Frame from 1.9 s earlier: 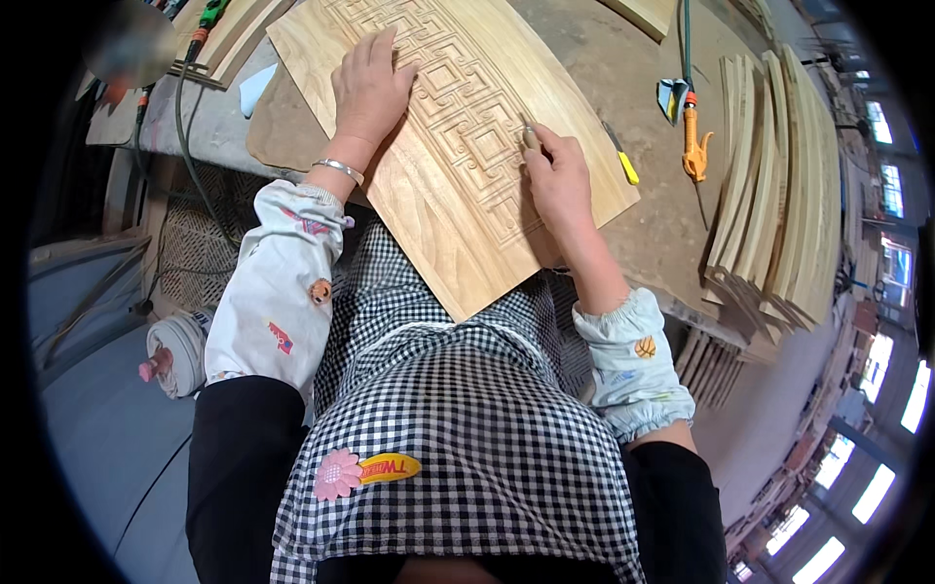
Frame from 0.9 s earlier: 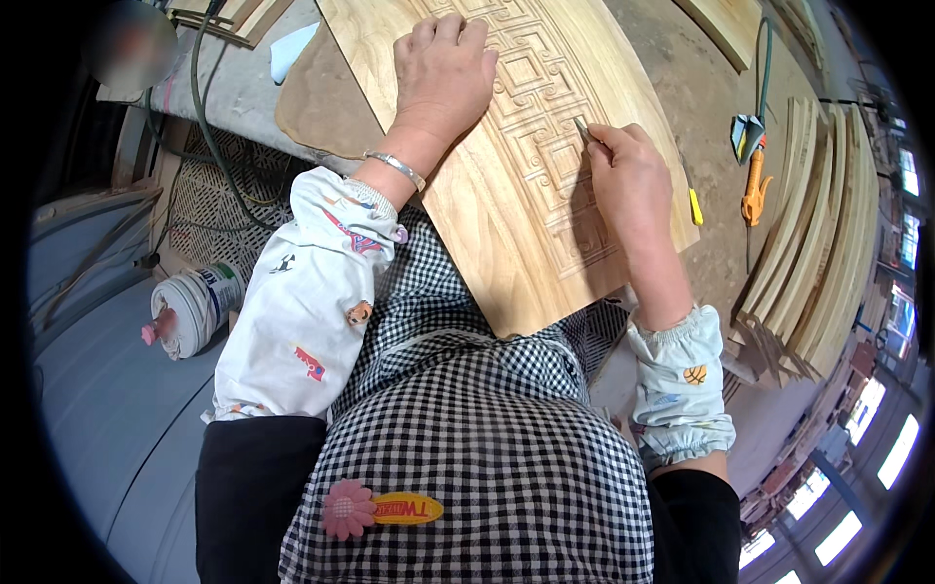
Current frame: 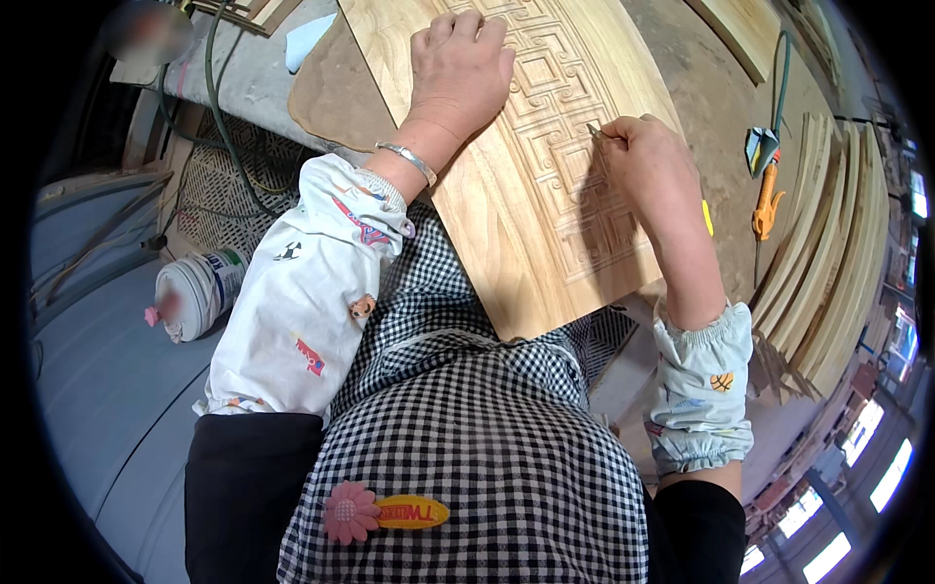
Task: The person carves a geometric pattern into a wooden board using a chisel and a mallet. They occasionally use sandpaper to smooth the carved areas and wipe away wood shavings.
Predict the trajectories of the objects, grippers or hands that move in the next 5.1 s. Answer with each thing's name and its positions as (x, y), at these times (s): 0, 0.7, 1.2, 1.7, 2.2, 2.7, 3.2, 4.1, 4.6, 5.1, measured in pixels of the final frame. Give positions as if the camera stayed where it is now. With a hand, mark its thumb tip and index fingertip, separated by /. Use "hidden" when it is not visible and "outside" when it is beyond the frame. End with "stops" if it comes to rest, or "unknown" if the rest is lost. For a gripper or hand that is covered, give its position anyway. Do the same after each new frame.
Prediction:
right hand: (616, 140)/(609, 137) (612, 149)/(614, 136) (615, 131)/(612, 126) (629, 148)/(623, 136) (628, 141)/(615, 135) (616, 153)/(609, 140) (620, 149)/(615, 138) (621, 142)/(614, 131) (616, 125)/(614, 117) (620, 150)/(614, 140)

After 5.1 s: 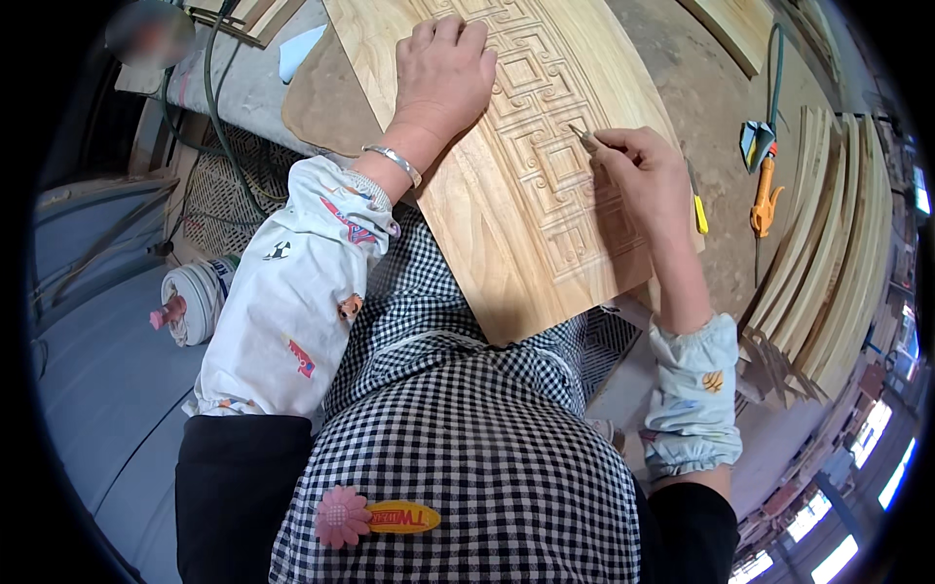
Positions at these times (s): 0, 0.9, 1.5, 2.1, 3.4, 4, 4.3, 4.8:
small wooden-handled chisel: (590, 142) (596, 136) (613, 135) (587, 143) (580, 138) (580, 187) (555, 174) (549, 119)
left hand: (487, 52)/(481, 33) (488, 51)/(482, 33) (485, 51)/(479, 30) (481, 51)/(477, 32) (490, 52)/(483, 34) (531, 144)/(533, 115) (530, 191)/(539, 154) (533, 128)/(541, 106)
right hand: (607, 149)/(602, 139) (610, 146)/(609, 144) (613, 140)/(611, 136) (592, 157)/(598, 141) (585, 149)/(587, 152) (592, 178)/(581, 160) (569, 207)/(570, 189) (536, 194)/(548, 166)

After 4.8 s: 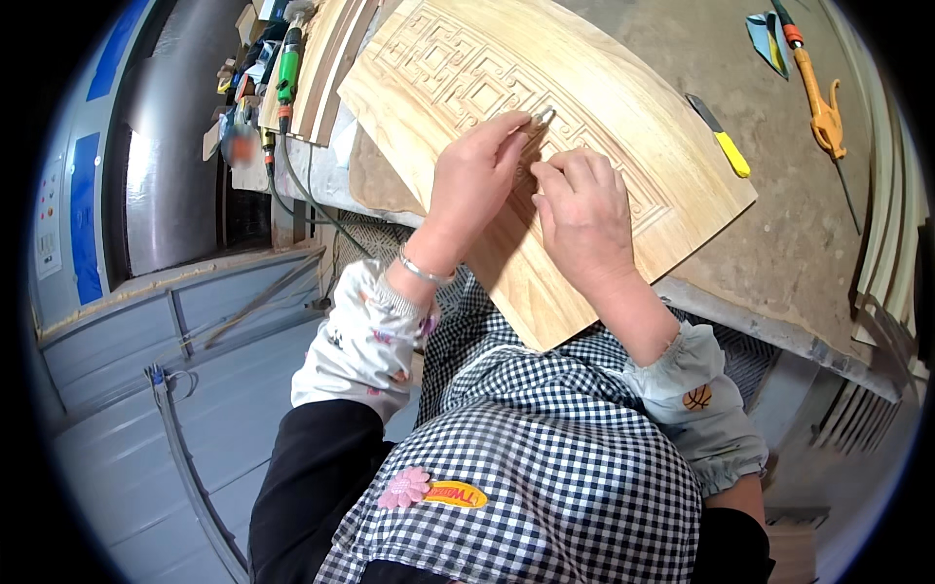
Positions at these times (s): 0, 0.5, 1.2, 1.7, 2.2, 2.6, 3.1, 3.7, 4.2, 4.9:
small wooden-handled chisel: (532, 126) (511, 172) (510, 185) (530, 237) (556, 233) (568, 229) (575, 225) (558, 242) (571, 220) (607, 195)
left hand: (518, 140)/(520, 118) (503, 191)/(500, 169) (503, 203)/(507, 179) (517, 256)/(521, 230) (539, 258)/(546, 235) (549, 257)/(559, 232) (563, 255)/(566, 231) (536, 274)/(549, 246) (543, 249)/(564, 225) (583, 223)/(598, 198)
right hand: (544, 199)/(541, 170) (551, 240)/(550, 205) (579, 270)/(574, 248) (584, 266)/(576, 248) (570, 273)/(563, 243) (569, 278)/(571, 240) (574, 276)/(579, 236) (573, 278)/(568, 243) (572, 276)/(571, 237) (589, 274)/(599, 227)

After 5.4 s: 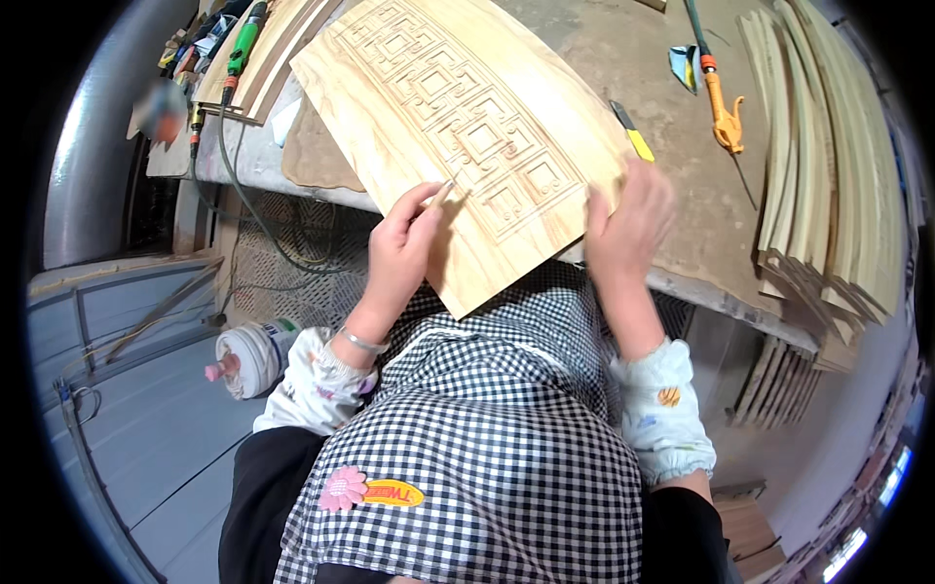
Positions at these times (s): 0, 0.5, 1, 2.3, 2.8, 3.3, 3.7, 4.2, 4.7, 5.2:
carved wooden board: (460, 124) (468, 119) (455, 136) (490, 131) (480, 140) stops
small wooden-handled chisel: (441, 194) (437, 258) (350, 274) (400, 225) (484, 188) (528, 179) (491, 155) (448, 130) (412, 111) (422, 74)
yellow-handled knife: (634, 134) (634, 134) (634, 134) (634, 134) hidden hidden hidden hidden hidden (676, 131)
left hand: (435, 212)/(439, 189) (429, 277)/(439, 270) (339, 292)/(356, 284) (371, 249)/(384, 221) (463, 202)/(474, 177) (494, 189)/(513, 174) (505, 195)/(512, 187) (524, 169)/(519, 163) (408, 119)/(412, 109) (417, 95)/(412, 79)
right hand: (591, 191)/(624, 157) (630, 173)/(654, 155) (684, 211)/(643, 174) (670, 191)/(665, 188) (577, 211)/(582, 182) (505, 240)/(522, 181) (493, 242)/(520, 192) (495, 243)/(541, 174) (625, 181)/(648, 151) (679, 159)/(683, 154)

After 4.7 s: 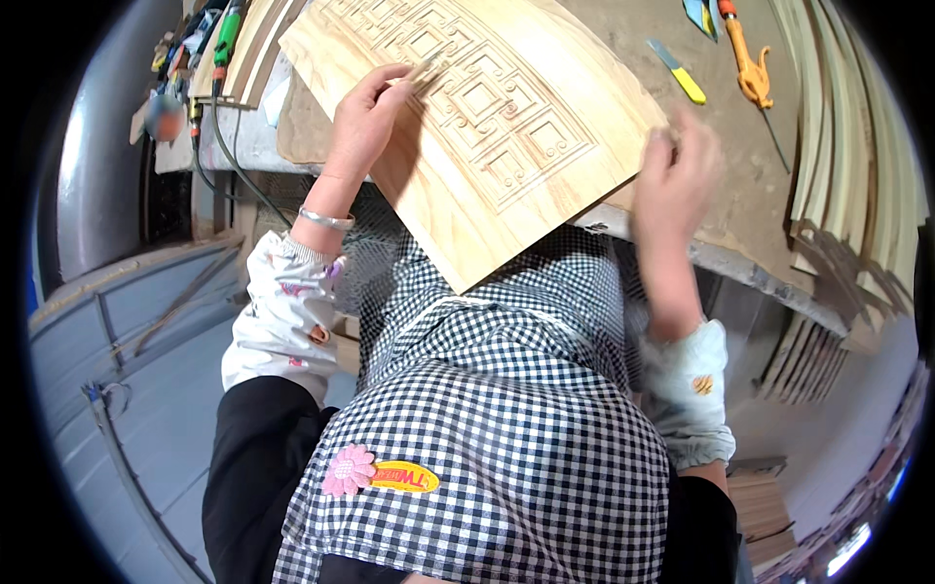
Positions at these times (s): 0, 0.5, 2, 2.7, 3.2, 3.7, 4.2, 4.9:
small wooden-handled chisel: (416, 72) (431, 31) (407, 46) stops
yellow-handled knife: hidden (704, 86) (530, 149) (555, 139) (556, 139) (552, 135) (563, 138) (493, 124)
left hand: (412, 80)/(417, 69) (422, 54)/(416, 39) (528, 166)/(530, 160) (529, 164)/(551, 135) (524, 176)/(542, 139) (533, 160)/(547, 132) (532, 166)/(554, 137) (489, 136)/(492, 111)
right hand: (646, 137)/(669, 105) (706, 115)/(709, 110) (557, 197)/(585, 157) (533, 200)/(549, 151) (535, 202)/(549, 153) (536, 200)/(548, 149) (540, 202)/(557, 150) (583, 208)/(625, 174)

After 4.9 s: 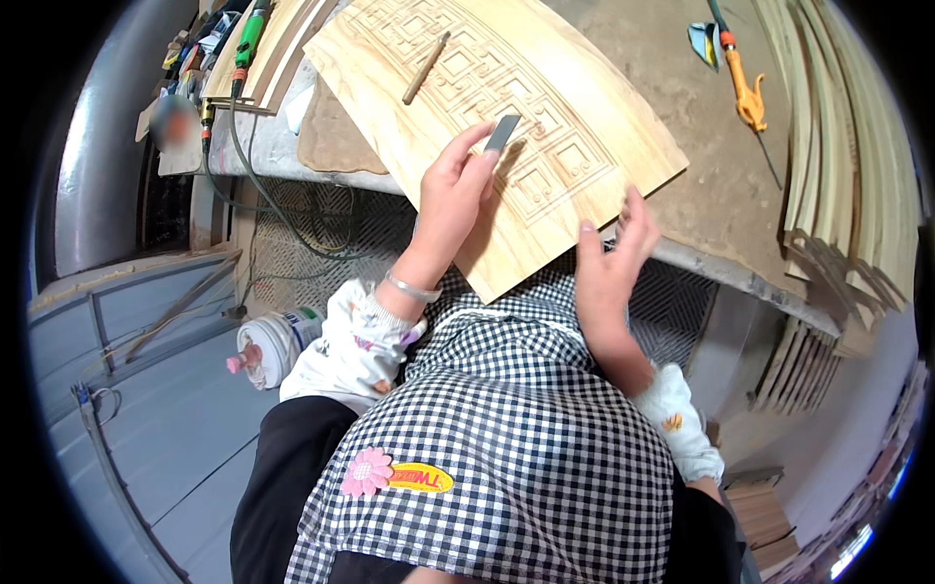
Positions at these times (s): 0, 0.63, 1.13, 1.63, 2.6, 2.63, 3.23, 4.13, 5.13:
carved wooden board: (494, 109) (479, 123) (465, 130) (460, 138) (463, 142) stops
yellow-handled knife: (497, 143) (332, 187) (436, 165) (474, 159) (478, 155) (478, 155) (482, 159) (477, 154) (488, 158)
left hand: (493, 155)/(496, 131) (327, 208)/(335, 188) (409, 192)/(434, 147) (428, 195)/(459, 150) (429, 182)/(464, 144) (429, 182)/(464, 144) (429, 189)/(463, 152) (431, 181)/(464, 143) (437, 190)/(469, 155)
right hand: (582, 224)/(622, 190) (582, 251)/(533, 249) (526, 273)/(515, 320) (509, 286)/(513, 334) (512, 295)/(518, 346) (513, 295)/(519, 347) (508, 296)/(520, 348) (503, 296)/(514, 347) (504, 289)/(520, 343)

